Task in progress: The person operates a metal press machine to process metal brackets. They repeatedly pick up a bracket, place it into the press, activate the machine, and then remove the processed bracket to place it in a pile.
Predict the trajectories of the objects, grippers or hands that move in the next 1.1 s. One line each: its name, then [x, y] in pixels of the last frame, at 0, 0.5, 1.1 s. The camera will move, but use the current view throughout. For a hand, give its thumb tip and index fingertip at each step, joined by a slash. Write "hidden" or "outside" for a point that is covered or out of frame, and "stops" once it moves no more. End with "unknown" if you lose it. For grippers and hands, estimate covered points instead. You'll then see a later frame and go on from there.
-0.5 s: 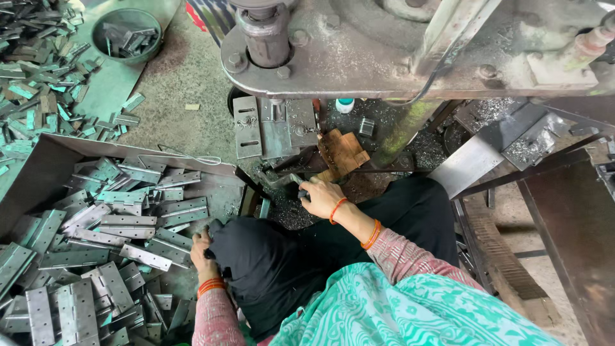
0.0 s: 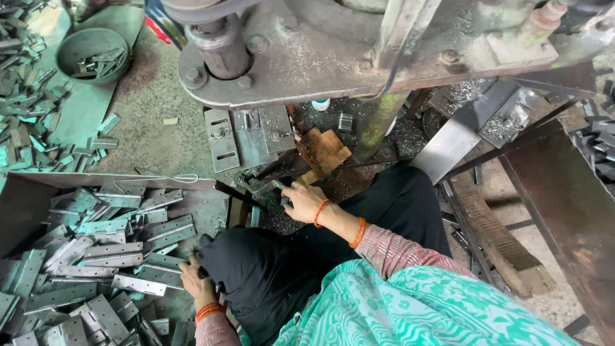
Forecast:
left hand: [198, 259]/[193, 253] [192, 276]/[176, 263] [214, 173]/[200, 155]

